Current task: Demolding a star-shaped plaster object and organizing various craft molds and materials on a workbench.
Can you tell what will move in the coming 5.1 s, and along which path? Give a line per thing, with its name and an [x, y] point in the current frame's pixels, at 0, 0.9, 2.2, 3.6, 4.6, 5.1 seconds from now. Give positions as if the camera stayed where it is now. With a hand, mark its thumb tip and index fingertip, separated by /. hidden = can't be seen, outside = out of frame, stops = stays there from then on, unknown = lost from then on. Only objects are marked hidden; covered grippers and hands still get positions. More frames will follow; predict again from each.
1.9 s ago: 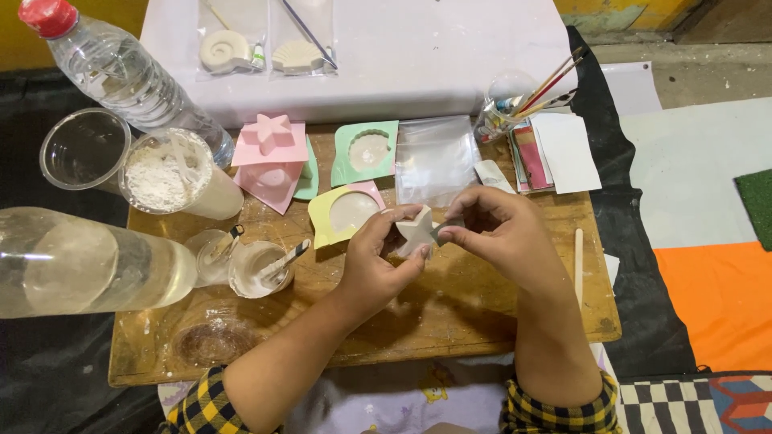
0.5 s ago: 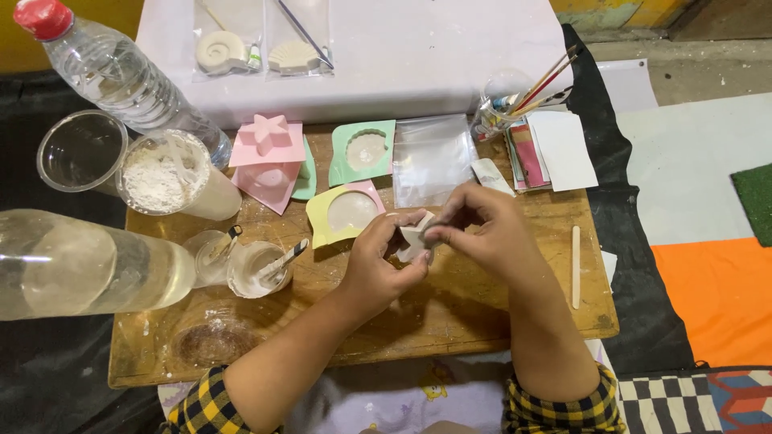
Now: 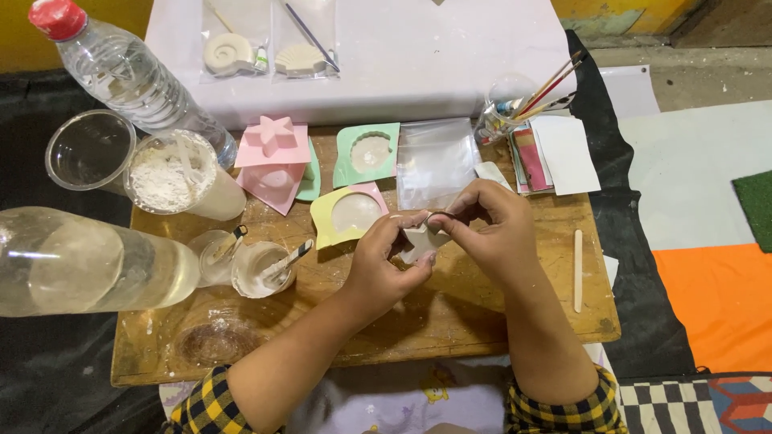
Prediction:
white plaster star: [422, 240] [422, 235] [426, 235] [410, 229] stops
small dark gray sandpaper piece: [434, 221] [469, 185] hidden [447, 212] [471, 193] [462, 204]
left hand: [433, 258]/[419, 223] [429, 254]/[417, 217] [423, 248]/[419, 213] [408, 234]/[395, 200] [419, 240]/[408, 207] [415, 233]/[414, 203]
right hand: [434, 218]/[451, 214] [479, 181]/[484, 160] [440, 235]/[447, 234] [434, 242]/[449, 225] [474, 190]/[469, 188] [455, 207]/[450, 200]

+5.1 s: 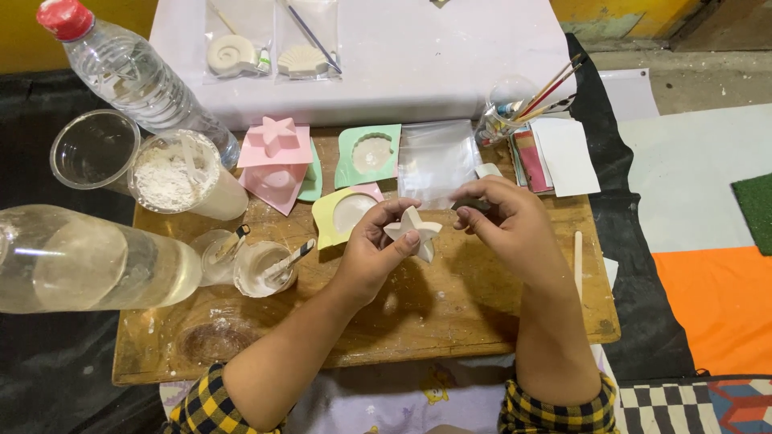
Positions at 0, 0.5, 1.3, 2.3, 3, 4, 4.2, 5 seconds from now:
white plaster star: [413, 231] [411, 213] [411, 215] stops
small dark gray sandpaper piece: [464, 205] [465, 201] [461, 217] [440, 211] [432, 224] [438, 221] [433, 228] [432, 225]
left hand: [417, 234]/[417, 204] [410, 232]/[399, 183] [412, 238]/[395, 186] [419, 238]/[403, 189] stops
right hand: [457, 207]/[453, 201] [459, 200]/[457, 195] [456, 221]/[464, 236] [440, 204]/[462, 204] [430, 220]/[454, 216] [440, 211]/[470, 213] [431, 224]/[461, 225] [429, 221]/[458, 220]

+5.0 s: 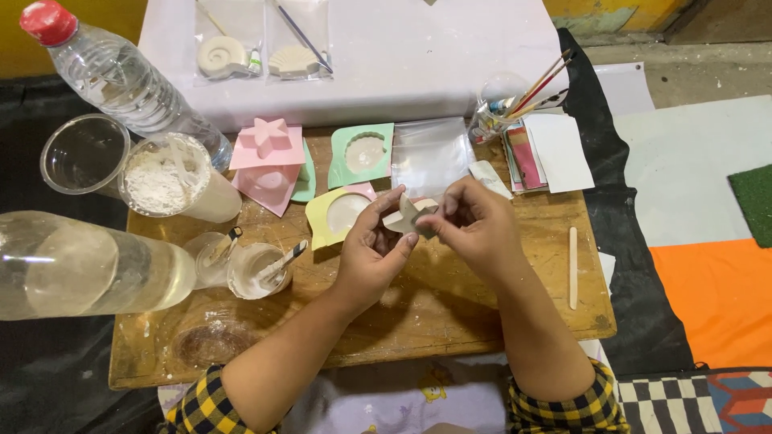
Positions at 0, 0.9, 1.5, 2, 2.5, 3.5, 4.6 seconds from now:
white plaster star: [408, 217] [405, 213] [410, 218] [418, 218] [425, 232] [430, 240] [424, 227]
small dark gray sandpaper piece: [425, 223] [423, 216] [428, 218] [466, 187] [439, 228] [436, 226] [441, 216]
left hand: [413, 239]/[398, 190] [410, 242]/[392, 188] [417, 241]/[400, 189] [414, 243]/[401, 209] [423, 247]/[424, 214] [425, 255]/[426, 222] [425, 253]/[414, 213]
right hand: [422, 219]/[451, 217] [422, 211]/[439, 209] [426, 210]/[455, 214] [471, 178]/[479, 173] [433, 223]/[442, 213] [430, 218]/[452, 211] [436, 212]/[450, 200]

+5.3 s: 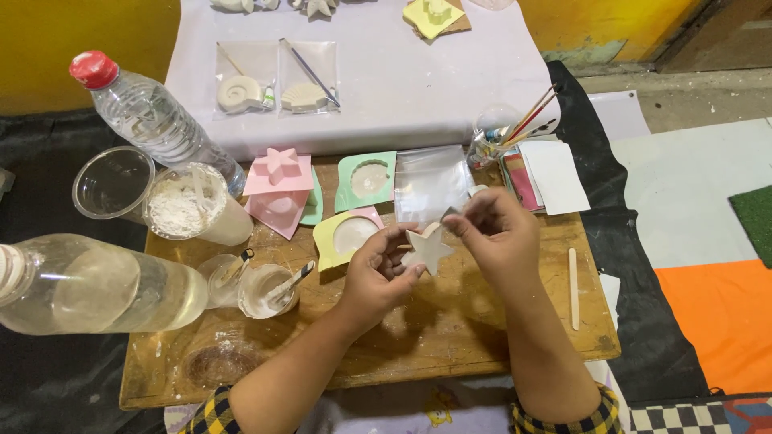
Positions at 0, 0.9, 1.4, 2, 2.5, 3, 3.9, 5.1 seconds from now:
white plaster star: [428, 248] [422, 247] [424, 246] [421, 244] [422, 245] [421, 247] [423, 255] [413, 254]
small dark gray sandpaper piece: [450, 218] [432, 242] [435, 240] [431, 243] [434, 241] [436, 235] [458, 199] [432, 248]
left hand: [419, 270]/[411, 224] [423, 268]/[405, 236] [425, 269]/[405, 238] [420, 266]/[403, 237] [421, 268]/[402, 239] [419, 267]/[401, 236] [429, 273]/[419, 223] [422, 264]/[416, 239]
right hand: [445, 218]/[463, 213] [429, 240]/[444, 236] [427, 242]/[445, 238] [427, 243]/[447, 239] [426, 241]/[449, 237] [432, 231]/[456, 230] [439, 221]/[446, 202] [431, 246]/[446, 235]

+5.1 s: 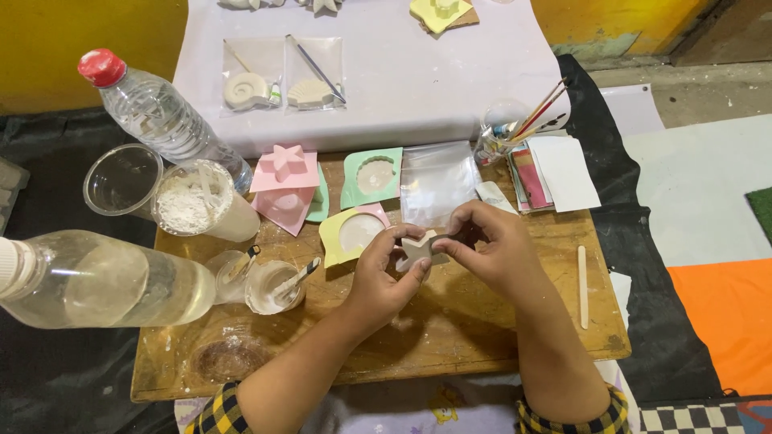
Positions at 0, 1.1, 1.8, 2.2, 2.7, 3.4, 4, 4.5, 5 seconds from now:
white plaster star: [419, 251] [422, 255] [426, 253] [423, 252] [427, 261] [429, 263] [426, 259] [429, 266] [432, 266]
small dark gray sandpaper piece: [438, 245] [436, 242] [450, 225] [443, 250] [444, 255] [446, 253] [456, 253] [448, 247] [448, 241]
left hand: [427, 261]/[422, 235] [436, 272]/[426, 234] [440, 274]/[425, 233] [430, 270]/[420, 233] [434, 275]/[429, 239] stops
right hand: [437, 243]/[452, 232] [437, 239]/[453, 226] [441, 225]/[457, 212] [441, 243]/[443, 234] [437, 253]/[440, 237] [438, 256]/[442, 239] [444, 261]/[447, 242] [437, 251]/[447, 234] [434, 246]/[448, 231]

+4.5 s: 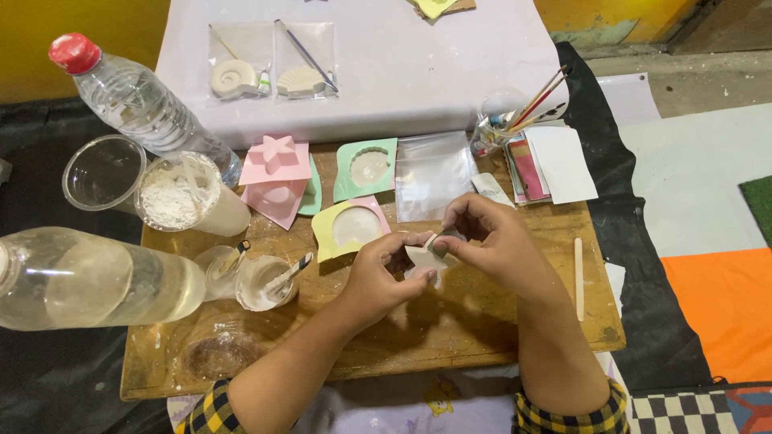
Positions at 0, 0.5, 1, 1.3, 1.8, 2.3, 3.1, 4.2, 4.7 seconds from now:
white plaster star: [426, 260] [429, 261] [412, 248] [415, 250] [411, 244] [404, 239] [432, 222] [419, 233] [425, 239]
small dark gray sandpaper piece: [445, 241] [445, 235] [464, 237] stops
left hand: [433, 273]/[426, 236] [433, 273]/[424, 237] [419, 251]/[416, 224] [402, 234]/[409, 229] [390, 222]/[403, 227] [378, 223]/[386, 224] [390, 232]/[398, 251] [406, 245]/[408, 206] [410, 247]/[411, 209]
right hand: [434, 246]/[444, 228] [431, 241]/[445, 225] [464, 219]/[466, 221] [401, 259]/[406, 220] [410, 277]/[426, 219] [438, 235]/[443, 232] [446, 224]/[443, 208] [444, 252]/[451, 243] [431, 239]/[442, 253]

